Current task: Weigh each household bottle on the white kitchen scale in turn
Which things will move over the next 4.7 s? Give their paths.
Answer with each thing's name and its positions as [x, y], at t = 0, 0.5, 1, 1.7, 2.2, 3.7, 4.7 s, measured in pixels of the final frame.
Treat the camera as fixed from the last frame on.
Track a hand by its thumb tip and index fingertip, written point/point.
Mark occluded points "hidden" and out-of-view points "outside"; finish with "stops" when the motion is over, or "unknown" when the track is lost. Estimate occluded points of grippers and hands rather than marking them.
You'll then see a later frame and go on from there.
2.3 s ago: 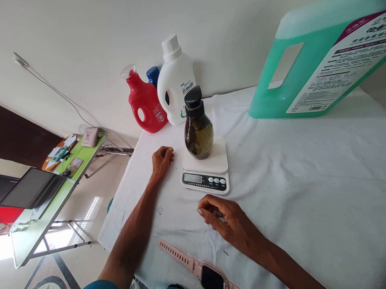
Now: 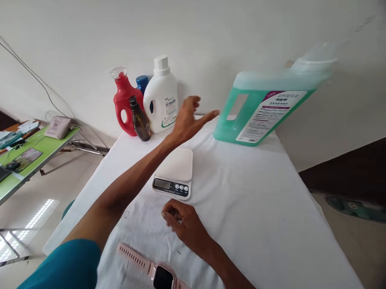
large green detergent jug: [265, 106] hidden hidden [176, 116] [176, 122] [184, 122] [177, 128]

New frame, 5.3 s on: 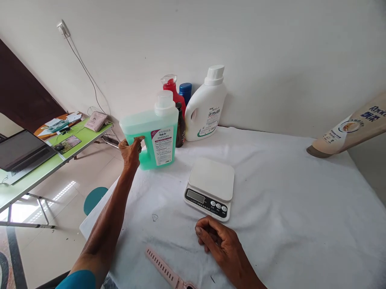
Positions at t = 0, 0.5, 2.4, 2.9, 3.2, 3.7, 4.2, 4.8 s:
beige Rejoice conditioner tube: [353, 127] [353, 127] [245, 145] [230, 150] [231, 149] stops
left hand: [144, 133]/[134, 147] [148, 129]/[140, 142] [174, 168]/[173, 178] [175, 169]/[173, 178] [174, 168]/[173, 178] [176, 170]/[174, 178] [178, 170]/[175, 178] [222, 174]/[195, 134]
right hand: [195, 225]/[197, 235] [195, 225]/[197, 235] [215, 165]/[225, 162] [205, 169]/[215, 168] [216, 169]/[225, 164] [252, 183]/[245, 188] [250, 181]/[244, 187] [243, 182]/[241, 185]

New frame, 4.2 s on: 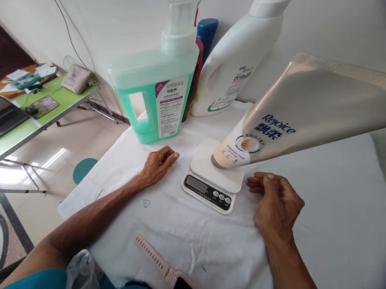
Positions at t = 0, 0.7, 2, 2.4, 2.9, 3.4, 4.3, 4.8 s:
large green detergent jug: [158, 92] [158, 92] [158, 92] [158, 92] [152, 100] [153, 98] [288, 134] [286, 131]
beige Rejoice conditioner tube: [271, 130] [271, 130] [214, 78] [218, 86] stops
left hand: [178, 153]/[172, 161] [251, 170]/[217, 103] [237, 88]/[214, 72] [232, 121]/[226, 73] [135, 92]/[138, 109] [133, 81]/[122, 115] [257, 109]/[209, 136] [252, 110]/[213, 133]
right hand: [266, 171]/[253, 175] [257, 172]/[251, 173] [265, 171]/[253, 175] [263, 170]/[251, 173] [258, 171]/[250, 174] [256, 171]/[250, 173] unknown

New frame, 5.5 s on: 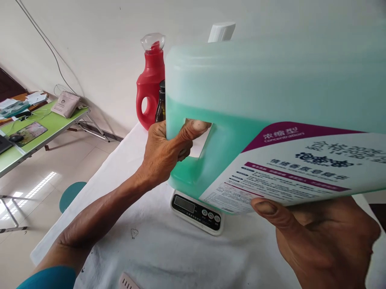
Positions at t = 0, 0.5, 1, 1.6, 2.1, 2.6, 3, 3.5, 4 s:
large green detergent jug: [268, 128] [266, 124] [263, 126] [263, 123] [265, 121] [265, 122] [262, 122] [258, 121] [258, 121]
left hand: [208, 108]/[176, 145] [210, 110]/[174, 145] [216, 109]/[172, 144] [211, 115]/[179, 150] [215, 122]/[195, 145] [180, 156]/[189, 144] [175, 154]/[186, 151] [151, 150]/[176, 150] [153, 142]/[160, 163]
right hand: [243, 190]/[262, 170] [239, 187]/[264, 179] [241, 186]/[262, 176] [236, 192]/[253, 171] [268, 247]/[286, 213] [270, 240]/[281, 228] [269, 237]/[279, 227] [268, 235]/[281, 227] [272, 238]/[278, 226]

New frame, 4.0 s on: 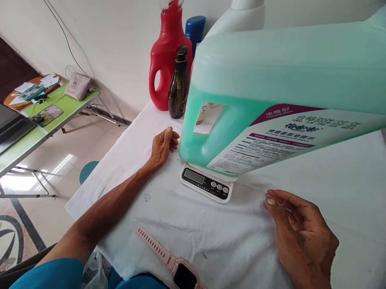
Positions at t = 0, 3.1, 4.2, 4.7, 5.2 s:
large green detergent jug: [268, 104] hidden outside outside outside

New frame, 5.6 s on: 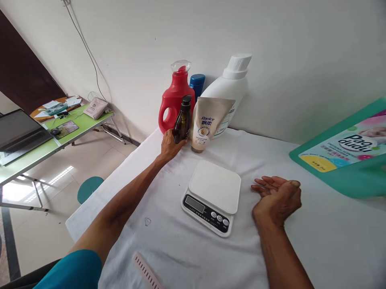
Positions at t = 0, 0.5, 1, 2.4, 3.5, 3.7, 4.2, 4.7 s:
dark olive pump bottle: [183, 123] [175, 125] [208, 151] [230, 165] [230, 165] [230, 165] [231, 166] [235, 161]
left hand: [186, 140]/[178, 133] [182, 140]/[173, 134] [219, 183]/[211, 166] [204, 166]/[202, 158] [188, 157]/[184, 164] stops
right hand: [292, 178]/[274, 179] [283, 172]/[263, 175] [280, 173]/[261, 175] [280, 172]/[260, 175] [267, 169]/[256, 164] [254, 186]/[246, 155] [212, 183]/[216, 159] [218, 169]/[222, 165]

